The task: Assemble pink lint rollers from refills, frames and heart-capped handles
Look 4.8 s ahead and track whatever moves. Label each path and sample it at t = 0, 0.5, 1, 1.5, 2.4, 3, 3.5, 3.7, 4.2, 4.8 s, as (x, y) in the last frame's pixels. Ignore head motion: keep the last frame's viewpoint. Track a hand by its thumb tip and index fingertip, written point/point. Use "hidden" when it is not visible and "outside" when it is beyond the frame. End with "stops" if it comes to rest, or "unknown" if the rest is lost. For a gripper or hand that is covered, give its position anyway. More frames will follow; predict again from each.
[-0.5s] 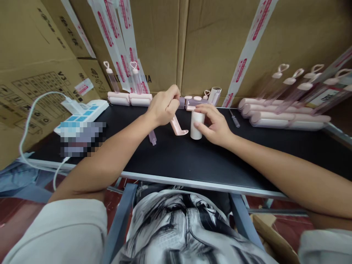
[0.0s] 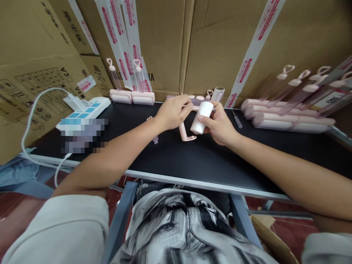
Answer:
white lint refill roll: (202, 118) (195, 125) (199, 124) (205, 119) (199, 134) (198, 133) (197, 134) (195, 134) (201, 116) (203, 118)
pink roller frame: (183, 130) (183, 133) (197, 111) (195, 123) (190, 130) (188, 129) (188, 130) (187, 130) (192, 118) (194, 119)
translucent handle with heart cap: (155, 137) (155, 137) (155, 137) (155, 137) (155, 137) (155, 137) (155, 137) (155, 137) (155, 130) (180, 122)
left hand: (191, 104)/(188, 110) (199, 101)/(193, 103) (207, 115)/(200, 107) (205, 138)/(208, 112) (204, 129)/(216, 111) (206, 136)/(212, 103) (206, 137)/(207, 118) (207, 136)/(201, 118) (163, 119)/(165, 121) (183, 128)/(182, 126)
right hand: (196, 117)/(205, 106) (190, 132)/(195, 109) (208, 107)/(189, 114) (199, 122)/(196, 115) (203, 106)/(190, 128) (205, 105)/(183, 124) (205, 106)/(182, 128) (205, 108)/(184, 129) (192, 123)/(192, 123) (195, 125)/(192, 117)

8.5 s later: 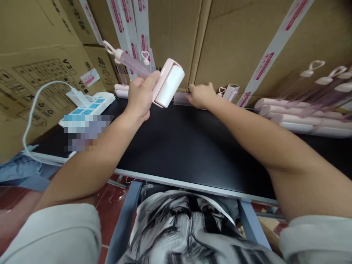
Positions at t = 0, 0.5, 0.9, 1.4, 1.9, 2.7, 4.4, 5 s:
white lint refill roll: (171, 86) (170, 87) (170, 87) (179, 96) (194, 128) (191, 136) (126, 100) (126, 98)
pink roller frame: (162, 81) (162, 82) (162, 82) (175, 83) (199, 117) (197, 127) (127, 95) (126, 93)
translucent handle with heart cap: (134, 65) (134, 64) (134, 65) (137, 57) (181, 88) (191, 103) (117, 77) (116, 74)
translucent purple roller cover: (183, 99) (185, 99) (177, 100) (187, 116) (194, 136) (195, 140) (126, 103) (126, 101)
left hand: (161, 65)/(156, 82) (161, 63)/(155, 82) (160, 67)/(156, 82) (170, 78)/(166, 84) (194, 119)/(188, 116) (196, 129)/(188, 123) (119, 101)/(120, 92) unknown
right hand: (185, 98)/(189, 92) (192, 100)/(194, 95) (179, 105)/(176, 95) (183, 108)/(179, 111) (186, 115)/(177, 128) (194, 104)/(176, 125) (189, 105)/(178, 118) (188, 106)/(178, 119)

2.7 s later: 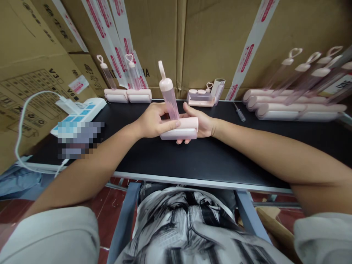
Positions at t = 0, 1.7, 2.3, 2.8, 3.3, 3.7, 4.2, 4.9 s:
white lint refill roll: (179, 133) (117, 104) (115, 102) stops
pink roller frame: (183, 123) (117, 99) (114, 97) stops
translucent handle with heart cap: (171, 101) (105, 81) (102, 79) stops
translucent purple roller cover: (179, 136) (117, 107) (115, 105) stops
left hand: (182, 126)/(176, 120) (111, 105)/(111, 96) unknown
right hand: (182, 102)/(166, 123) (176, 103)/(168, 116) (176, 104)/(168, 118) (174, 106)/(167, 118) (169, 118)/(167, 120) (168, 120)/(167, 121) (167, 123)/(165, 123) (168, 127)/(168, 127)

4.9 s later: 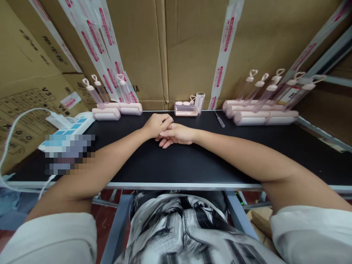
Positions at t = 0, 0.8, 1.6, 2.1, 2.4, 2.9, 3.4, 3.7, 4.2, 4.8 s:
translucent purple handle tube: (201, 104) (200, 103) (201, 104) (201, 104) (209, 96) (178, 127) (174, 118) (175, 118) (175, 119) (171, 114)
pink heart-loop cap: (193, 100) (193, 100) (193, 100) (193, 100) (193, 100) hidden hidden hidden (193, 103) (182, 105)
left hand: (171, 119)/(171, 125) (176, 131)/(175, 132) (175, 132)/(175, 132) (175, 132)/(175, 132) (175, 132)/(176, 131) (183, 128)/(184, 120) (180, 123)/(177, 119) (181, 124)/(177, 121) (180, 123)/(175, 121) (175, 118)/(173, 111)
right hand: (157, 136)/(157, 137) (202, 93)/(198, 94) (201, 98)/(200, 95) (202, 98)/(201, 96) (208, 91)/(208, 91) (175, 105)/(179, 110) (192, 103)/(190, 100) (194, 101)/(190, 98) (193, 98)/(191, 100) (184, 105)/(180, 104)

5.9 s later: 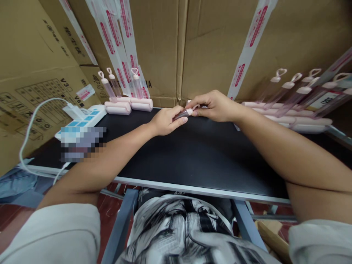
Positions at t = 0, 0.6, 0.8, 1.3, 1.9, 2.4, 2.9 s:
translucent purple handle tube: (180, 114) (180, 115) (180, 116) (179, 118) (178, 121) (168, 120) (167, 120)
pink heart-loop cap: (193, 110) (189, 114) (189, 116) (188, 118) (188, 121) (176, 120) (175, 120)
left hand: (187, 119)/(183, 116) (188, 121)/(189, 119) (190, 123)/(190, 123) (189, 124)/(186, 125) (180, 126)/(179, 122) (172, 124)/(171, 121) (170, 124)/(170, 120)
right hand: (189, 116)/(184, 113) (192, 114)/(184, 116) (193, 116)/(185, 120) (190, 119)/(185, 122) (184, 121)/(186, 120) (205, 100)/(201, 101) (217, 96)/(216, 95)

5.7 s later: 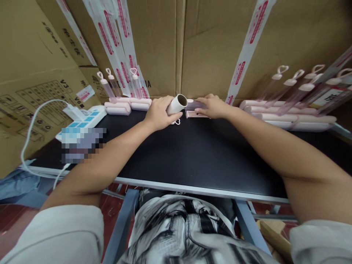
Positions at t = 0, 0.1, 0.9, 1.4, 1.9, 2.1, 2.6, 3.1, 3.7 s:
white lint refill roll: (176, 105) (176, 105) (174, 104) (172, 107) (169, 104) (170, 105) (161, 101) (165, 101) (165, 97)
round pink end plug: hidden hidden (176, 95) hidden hidden hidden hidden hidden (172, 111)
round pink end plug: (190, 101) (190, 101) (190, 101) (190, 101) (188, 101) (189, 101) (167, 100) (169, 104) (159, 84)
left hand: (180, 113)/(176, 103) (180, 114)/(176, 103) (182, 113)/(176, 90) (177, 111)/(175, 95) (178, 105)/(171, 84) (178, 105)/(171, 88) (160, 82)/(167, 97) (164, 86)/(170, 98) (167, 91)/(160, 78)

